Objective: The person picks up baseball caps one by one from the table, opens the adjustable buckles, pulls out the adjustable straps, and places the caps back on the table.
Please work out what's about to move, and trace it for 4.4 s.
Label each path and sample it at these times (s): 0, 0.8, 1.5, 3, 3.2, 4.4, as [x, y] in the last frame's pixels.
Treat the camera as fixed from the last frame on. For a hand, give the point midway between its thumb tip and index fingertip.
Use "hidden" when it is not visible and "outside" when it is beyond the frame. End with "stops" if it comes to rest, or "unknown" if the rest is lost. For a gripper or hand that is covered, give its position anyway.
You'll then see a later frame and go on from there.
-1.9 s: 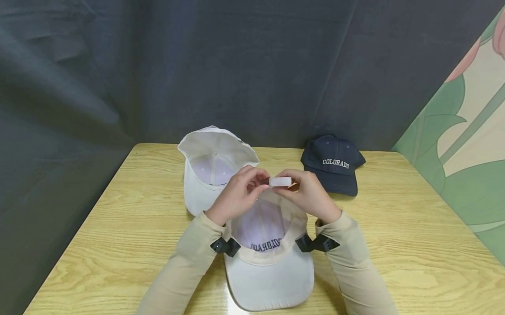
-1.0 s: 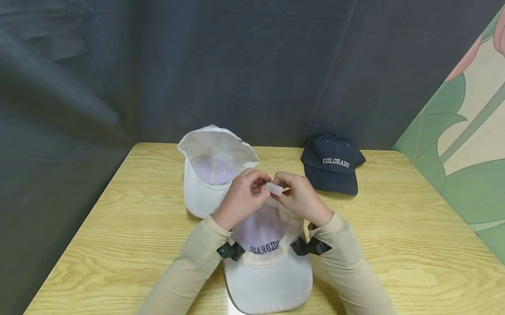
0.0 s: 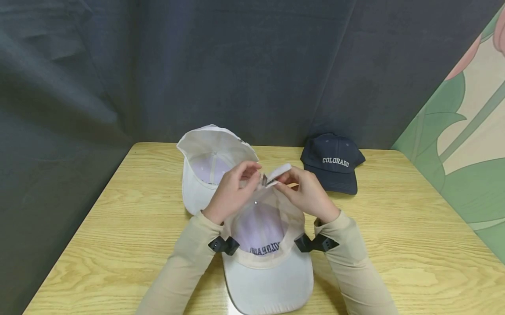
left hand: [267, 172] [268, 183] [271, 185] [267, 181] [267, 182] [256, 173]
right hand: [282, 185] [294, 169] [279, 184] [284, 184] [282, 186] [293, 184]

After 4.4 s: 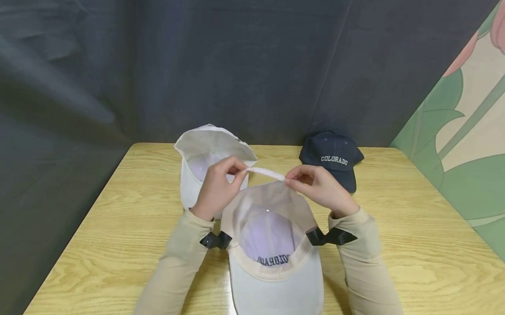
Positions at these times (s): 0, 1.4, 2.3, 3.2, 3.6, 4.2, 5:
pale pinkish-cream COLORADO baseball cap: [272, 250] [274, 249] [275, 249] [275, 248] [277, 242] [271, 249] [271, 205]
left hand: [254, 172] [217, 159] [217, 163] [241, 170] [273, 195] [295, 210] [265, 171]
right hand: [291, 183] [299, 179] [300, 180] [299, 174] [300, 166] [280, 176] [298, 169]

